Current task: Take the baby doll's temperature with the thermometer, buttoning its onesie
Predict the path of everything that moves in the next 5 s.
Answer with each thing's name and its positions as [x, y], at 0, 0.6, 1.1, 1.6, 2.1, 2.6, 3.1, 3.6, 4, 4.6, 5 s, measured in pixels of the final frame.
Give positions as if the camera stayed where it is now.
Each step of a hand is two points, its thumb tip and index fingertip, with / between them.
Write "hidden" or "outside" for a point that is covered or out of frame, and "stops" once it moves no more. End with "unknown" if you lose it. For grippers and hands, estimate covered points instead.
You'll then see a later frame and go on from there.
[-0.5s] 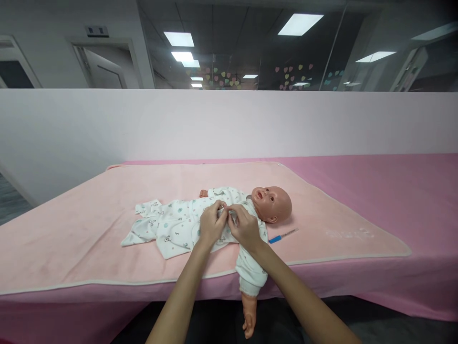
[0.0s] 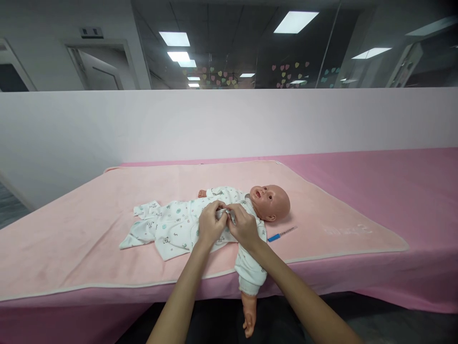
left hand: [224, 213]/[227, 210] [225, 209]/[228, 208] [225, 210]/[230, 210] [225, 213]/[231, 213] [226, 214]/[230, 215] [227, 215]/[231, 215] [214, 219]/[217, 215] [211, 221]/[213, 221] [211, 219]/[213, 219] [209, 217]/[209, 216] [210, 219]/[210, 218]
right hand: [230, 214]/[225, 209] [231, 214]/[229, 210] [231, 213]/[232, 210] [231, 214]/[230, 206] [233, 213]/[230, 211] [233, 212]/[231, 214] [232, 213]/[233, 216] [238, 211]/[230, 210] [218, 222]/[209, 219] [215, 218]/[211, 215] [216, 218]/[211, 218]

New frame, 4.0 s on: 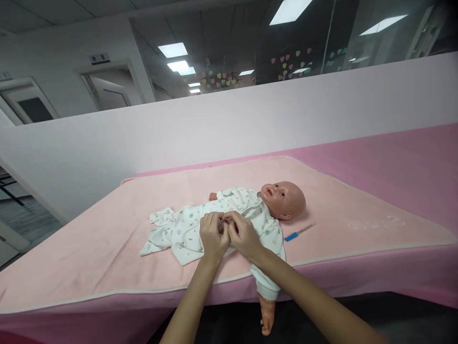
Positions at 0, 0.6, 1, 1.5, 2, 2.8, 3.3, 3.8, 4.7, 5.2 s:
left hand: [223, 221]/[225, 221] [221, 219]/[220, 218] [222, 220]/[222, 220] [222, 222]/[221, 214] [219, 223]/[221, 218] [240, 205]/[239, 204] [245, 220]/[244, 204] unknown
right hand: [230, 223]/[221, 221] [226, 220]/[222, 217] [228, 219]/[223, 220] [230, 218]/[224, 218] [230, 219]/[226, 221] [319, 228]/[308, 220] [317, 225]/[309, 218] [317, 226]/[309, 221] [239, 185]/[238, 179] [250, 174]/[248, 176]

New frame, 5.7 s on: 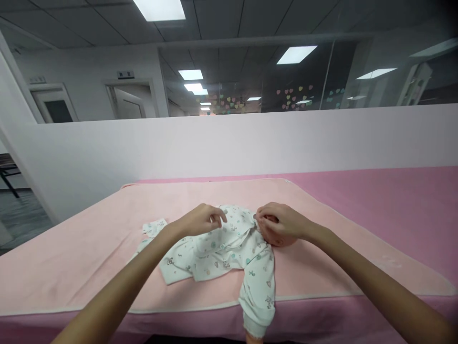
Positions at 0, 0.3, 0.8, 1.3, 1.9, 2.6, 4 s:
left hand: [215, 224]/[227, 224] [232, 203]/[230, 205] [226, 205]/[222, 211] [217, 208]/[213, 214] [212, 211]/[212, 214] [208, 218]/[210, 211] [209, 216]/[207, 211]
right hand: [265, 219]/[263, 225] [266, 202]/[269, 211] [277, 201]/[269, 208] [279, 202]/[272, 208] [279, 203]/[271, 209] [284, 202]/[276, 204] [281, 203]/[275, 209]

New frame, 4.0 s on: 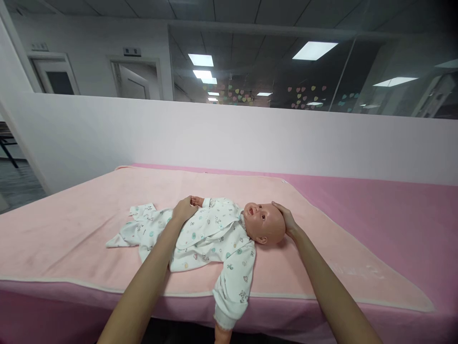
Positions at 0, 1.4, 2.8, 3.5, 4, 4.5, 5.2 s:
glass thermometer with blue end: hidden hidden hidden hidden [247, 198] [229, 201] [226, 200]
right hand: [271, 203]/[265, 208] [272, 203]/[262, 209] [228, 208]/[226, 212] [231, 211]/[224, 212] [298, 202]/[302, 195] [265, 202]/[268, 197] [258, 209]/[262, 202]

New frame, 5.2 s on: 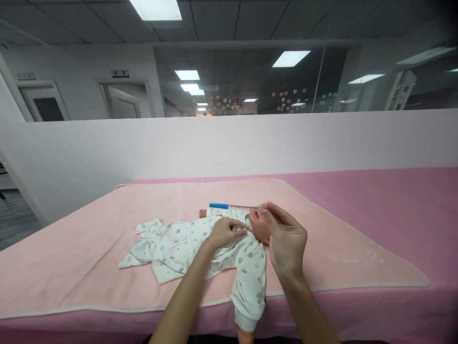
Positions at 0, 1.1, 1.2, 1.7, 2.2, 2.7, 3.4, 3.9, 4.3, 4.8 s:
glass thermometer with blue end: [235, 206] [288, 259] stops
left hand: [246, 233]/[248, 229] [234, 212]/[233, 210] [234, 212]/[233, 210] [239, 215]/[238, 214] [242, 219]/[243, 217] [240, 219]/[241, 215] [240, 219]/[242, 216] [239, 219]/[240, 216] [239, 219]/[239, 214] [238, 218]/[236, 212]
right hand: [264, 211]/[267, 204] [272, 241]/[267, 235] [257, 235]/[251, 230] [244, 228]/[236, 227] [244, 223]/[236, 221] [243, 222]/[237, 219] [243, 222]/[239, 218] [245, 226]/[239, 225] [244, 224]/[238, 220] [240, 224]/[238, 219]

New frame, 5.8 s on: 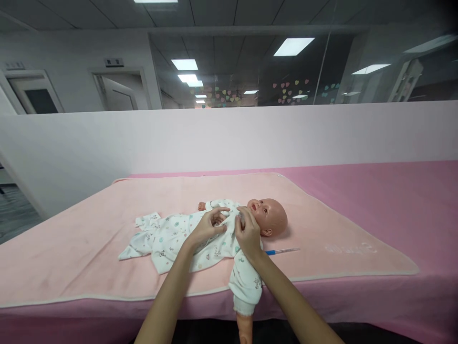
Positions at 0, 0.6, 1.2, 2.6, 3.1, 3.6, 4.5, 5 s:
left hand: [229, 228]/[231, 209] [227, 227]/[225, 203] [227, 227]/[223, 202] [226, 224]/[224, 205] [223, 224]/[226, 209] [218, 219]/[215, 204] [215, 218]/[208, 206] [209, 243]/[212, 233]
right hand: [238, 218]/[234, 210] [231, 221]/[227, 219] [231, 221]/[229, 219] [232, 221]/[229, 219] [231, 221]/[228, 219] [225, 226]/[220, 224] [225, 227]/[220, 222] [210, 236]/[210, 237]

